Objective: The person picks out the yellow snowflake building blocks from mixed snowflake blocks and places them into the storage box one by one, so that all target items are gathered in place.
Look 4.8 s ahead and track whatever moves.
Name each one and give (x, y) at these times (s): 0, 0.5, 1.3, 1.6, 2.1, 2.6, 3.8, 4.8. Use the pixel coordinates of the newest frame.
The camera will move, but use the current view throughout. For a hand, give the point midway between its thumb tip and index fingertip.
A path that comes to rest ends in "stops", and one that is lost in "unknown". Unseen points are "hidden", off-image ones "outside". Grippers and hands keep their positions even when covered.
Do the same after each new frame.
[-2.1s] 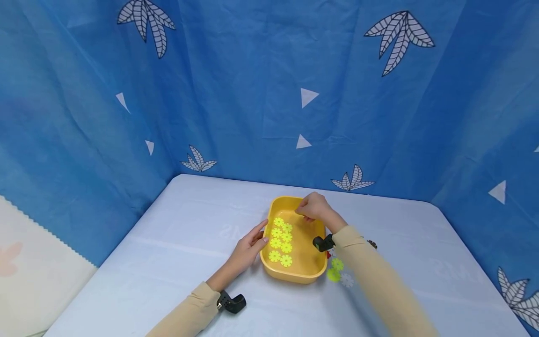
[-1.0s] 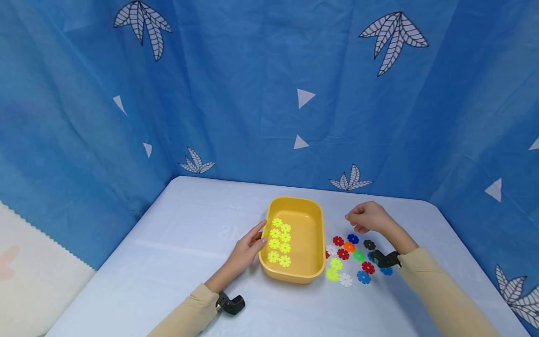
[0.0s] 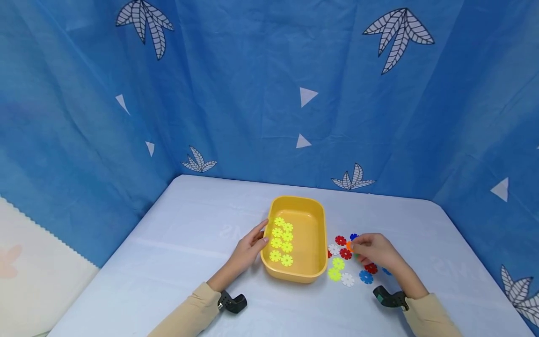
right hand: (353, 250) (344, 258) (338, 261) (336, 263) stops

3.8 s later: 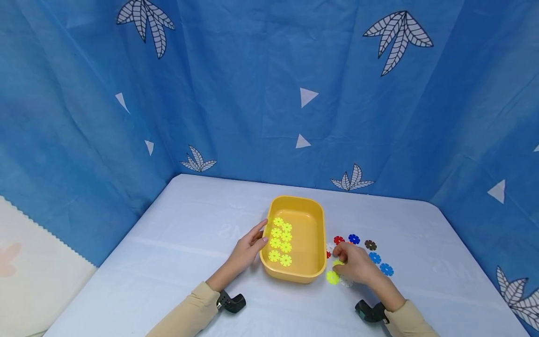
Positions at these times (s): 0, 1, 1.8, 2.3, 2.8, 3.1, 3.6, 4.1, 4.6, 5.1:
yellow snowflake block: (338, 265) (340, 262) (350, 253) (352, 253) (351, 254) (351, 253) (351, 251) (352, 241) (340, 219) (319, 210)
right hand: (334, 267) (336, 266) (342, 257) (343, 256) (346, 255) (347, 256) (348, 253) (352, 240) (339, 216) (320, 207)

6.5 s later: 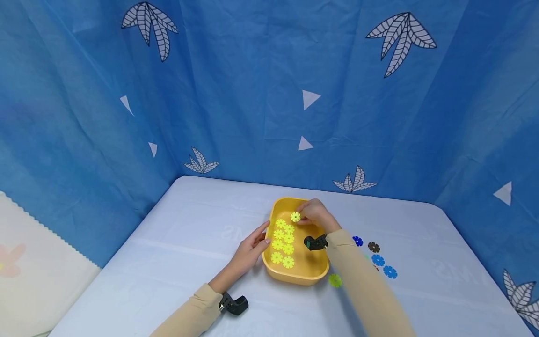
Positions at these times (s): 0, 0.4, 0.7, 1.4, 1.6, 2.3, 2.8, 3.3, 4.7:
right hand: (298, 215) (298, 218) (297, 217) (298, 214) (298, 212) (299, 210) (297, 211) (298, 211) (343, 222)

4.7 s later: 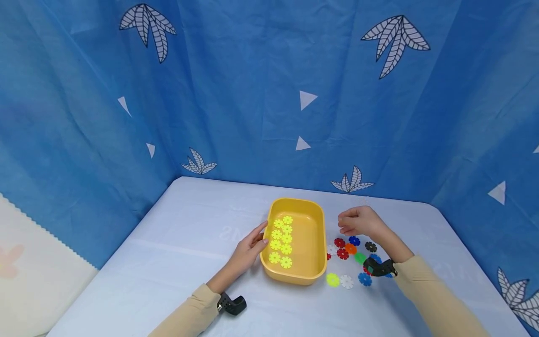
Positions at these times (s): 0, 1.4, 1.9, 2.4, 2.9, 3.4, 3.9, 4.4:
yellow snowflake block: (333, 280) (333, 280) (332, 277) (333, 276) (333, 275) (336, 271) (338, 262) (342, 258)
right hand: (340, 221) (333, 262) (328, 276) (330, 280) (331, 281) (334, 278) (334, 265) (339, 260)

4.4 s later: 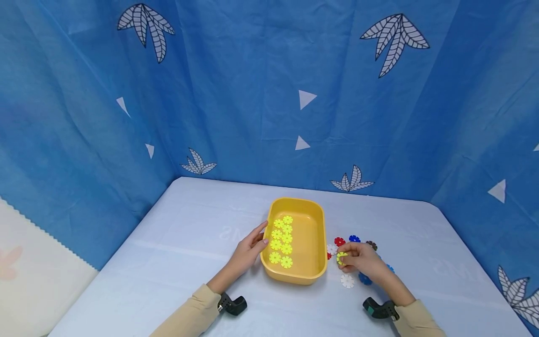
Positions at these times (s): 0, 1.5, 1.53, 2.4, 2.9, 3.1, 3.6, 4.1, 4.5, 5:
yellow snowflake block: (342, 258) (342, 259) (342, 258) (343, 225) (317, 212) (307, 211) (294, 214) (295, 221) stops
right hand: (339, 260) (339, 258) (339, 258) (343, 221) (316, 208) (308, 208) (296, 213) (298, 219) stops

